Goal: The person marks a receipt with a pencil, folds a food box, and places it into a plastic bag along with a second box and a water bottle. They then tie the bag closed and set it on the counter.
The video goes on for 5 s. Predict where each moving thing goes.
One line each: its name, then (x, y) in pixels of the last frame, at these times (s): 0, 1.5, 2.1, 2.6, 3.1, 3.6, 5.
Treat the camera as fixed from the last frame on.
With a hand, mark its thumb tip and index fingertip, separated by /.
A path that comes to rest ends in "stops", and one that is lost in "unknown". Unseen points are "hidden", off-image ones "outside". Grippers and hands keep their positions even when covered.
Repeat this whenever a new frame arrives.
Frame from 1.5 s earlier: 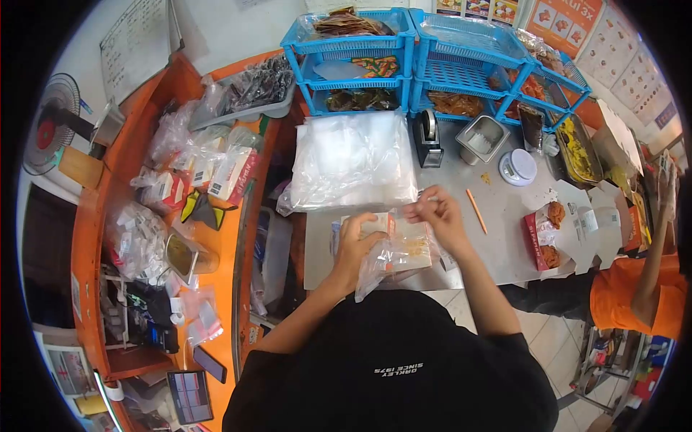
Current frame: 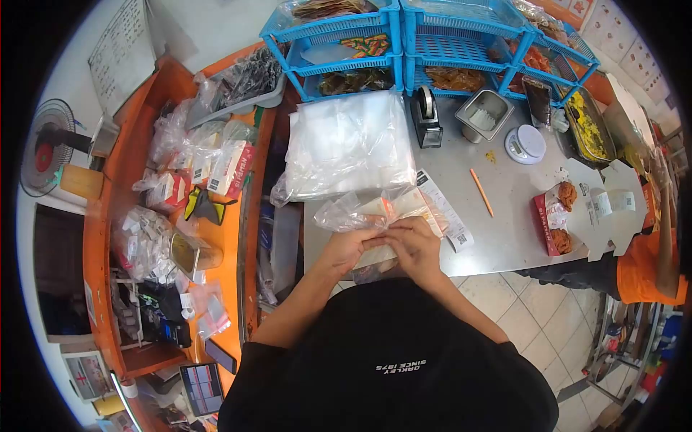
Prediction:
food box in clear plastic bag: (398, 216) (392, 225) (393, 223) (372, 221) (347, 200) stops
white printed receipt: (446, 213) (446, 213) (446, 213) (429, 186) (417, 205) (415, 216) (396, 234)
left hand: (376, 223)/(382, 215) (378, 224)/(381, 218) (378, 224)/(382, 221) (333, 202)/(334, 193) (414, 189)/(405, 166) (401, 197)/(404, 187) (388, 211)/(384, 200)
right hand: (390, 239)/(390, 231) (394, 226)/(392, 230) (393, 224)/(393, 222) (428, 197)/(431, 195) (427, 190)/(429, 184) (432, 124)/(429, 133) (436, 115)/(435, 119)

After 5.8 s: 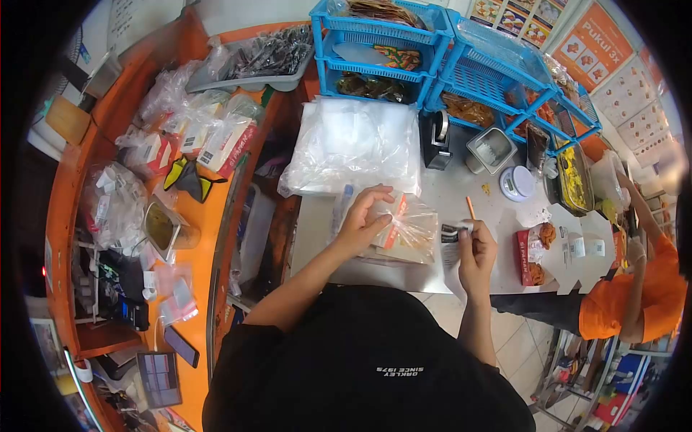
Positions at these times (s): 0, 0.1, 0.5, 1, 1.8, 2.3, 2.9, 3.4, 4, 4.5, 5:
food box in clear plastic bag: (402, 229) (406, 230) (406, 229) (403, 220) (403, 220) (395, 221) (398, 231) (209, 119) (192, 122) stops
white printed receipt: (452, 246) (451, 259) (410, 256) (406, 240) (405, 255) (403, 252) (412, 251) (294, 165) (207, 104) stops
white printed receipt: hidden hidden hidden hidden hidden hidden hidden hidden hidden (577, 252) (447, 231)
left hand: (387, 215)/(391, 201) (389, 218)/(393, 208) (394, 216)/(397, 206) (390, 217)/(398, 223) (401, 222)/(407, 215) (401, 221)/(401, 218) (368, 214)/(364, 209) (171, 112)/(167, 111) (342, 161)/(347, 145) (444, 245)/(448, 242) (454, 219)/(460, 212)
right hand: (459, 232)/(457, 230) (451, 248)/(451, 243) (414, 252)/(413, 245) (409, 227)/(416, 231) (405, 229)/(410, 226) (407, 227)/(407, 225) (444, 221)/(430, 218) (398, 212)/(391, 211) (465, 222)/(469, 213) (568, 249)/(570, 251) (457, 255)/(455, 249)

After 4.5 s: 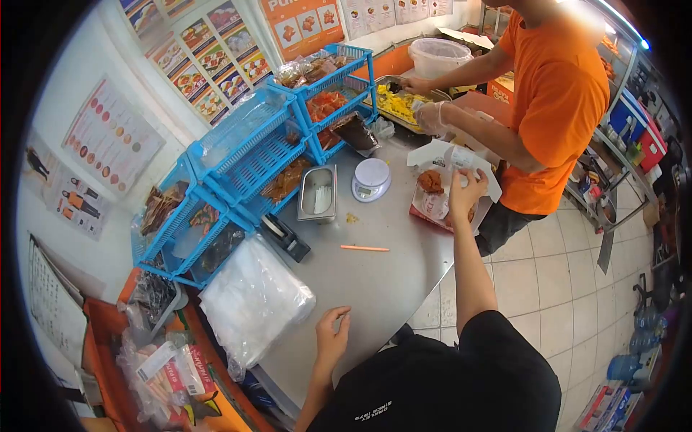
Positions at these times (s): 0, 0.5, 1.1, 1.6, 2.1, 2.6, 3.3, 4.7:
white printed receipt: (463, 162) (337, 301) (343, 317) (337, 319) (332, 318) (331, 317) (344, 307) (331, 312)
orange pencil: (364, 248) (364, 248) (362, 239) (413, 268) (379, 291) (381, 296) (407, 269) (388, 292)
red and white fried chicken box: (441, 201) (441, 201) (441, 201) (441, 201) (441, 201) (441, 201) (406, 234) (381, 255)
left hand: (347, 313)/(349, 307) (334, 289)/(335, 276) (330, 301)/(321, 292) (362, 325)/(340, 306) stops
right hand: (453, 172)/(458, 169) (364, 308)/(358, 305) (376, 243)/(372, 241) (390, 263)/(385, 278) (354, 304)/(360, 304) (359, 298)/(362, 297) (405, 261)/(399, 254) (356, 300)/(360, 301)

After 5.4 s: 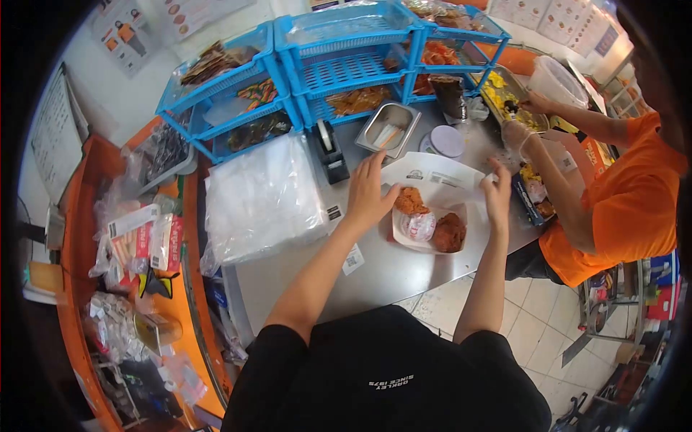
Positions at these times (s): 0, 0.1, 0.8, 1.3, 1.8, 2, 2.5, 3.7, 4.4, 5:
red and white fried chicken box: (428, 221) (430, 221) (413, 236) (415, 236) (421, 237) (430, 238) (430, 234) (422, 243) stops
left hand: (395, 180)/(387, 155) (406, 168)/(400, 153) (388, 242)/(379, 216) (383, 240)/(382, 206) (389, 238)/(383, 212) (389, 191)/(380, 170) (411, 178)/(410, 178) (399, 231)/(386, 239) (403, 237)/(387, 216) (401, 257)/(414, 249)
right hand: (484, 165)/(488, 157) (472, 175)/(475, 171) (428, 234)/(439, 211) (415, 255)/(426, 221) (424, 249)/(435, 224) (472, 206)/(484, 189) (475, 202)/(472, 193) (450, 245)/(462, 239) (448, 245)/(460, 230) (452, 264)/(452, 242)

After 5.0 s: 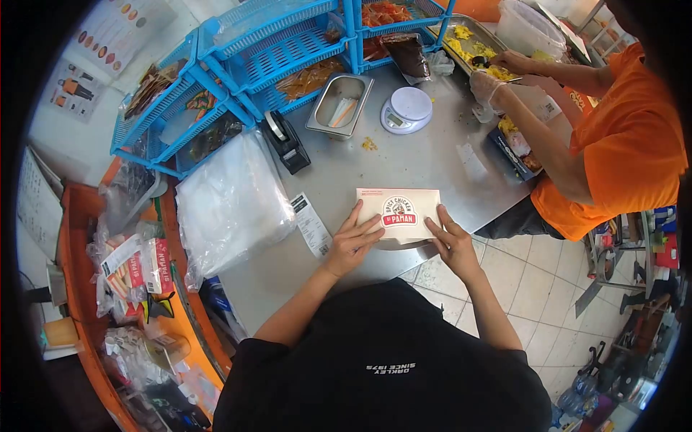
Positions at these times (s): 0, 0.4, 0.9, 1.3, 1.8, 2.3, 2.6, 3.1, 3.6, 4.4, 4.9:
white printed receipt: (310, 225) (310, 225) (310, 225) (310, 225) (310, 225) (310, 225) (310, 225) (310, 225) (310, 225) (312, 278) (243, 261)
red and white fried chicken box: (398, 217) (398, 219) (399, 214) (396, 214) (383, 210) (364, 209) (362, 210) (364, 207) (367, 205) (359, 215) (359, 215)
left hand: (374, 239)/(384, 229) (371, 243)/(379, 234) (382, 241)/(391, 206) (392, 250)/(409, 219) (392, 244)/(398, 223) (378, 233)/(378, 225) (378, 234)/(381, 222) (380, 233)/(377, 229) (379, 232)/(384, 220) (306, 263)/(302, 255) (247, 249)/(244, 244)

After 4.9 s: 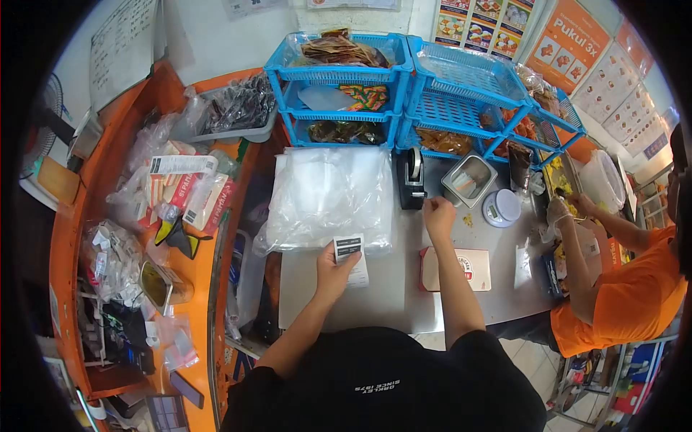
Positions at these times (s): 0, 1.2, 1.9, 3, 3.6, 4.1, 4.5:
white printed receipt: (351, 259) (394, 256) (451, 271) (438, 272) hidden hidden hidden
red and white fried chicken box: (456, 270) (456, 270) (456, 270) (447, 283) (377, 329) hidden hidden
left hand: (358, 250)/(356, 245) (394, 249)/(398, 241) (415, 255)/(415, 258) (458, 295)/(467, 277) (368, 320)/(363, 314) (205, 417)/(205, 418) (179, 407)/(179, 423)
right hand: (425, 196)/(428, 196) (398, 266)/(429, 229) (476, 275)/(490, 248) (475, 281)/(476, 285) (344, 213)/(346, 209) (350, 180)/(357, 174) (360, 155)/(367, 155)

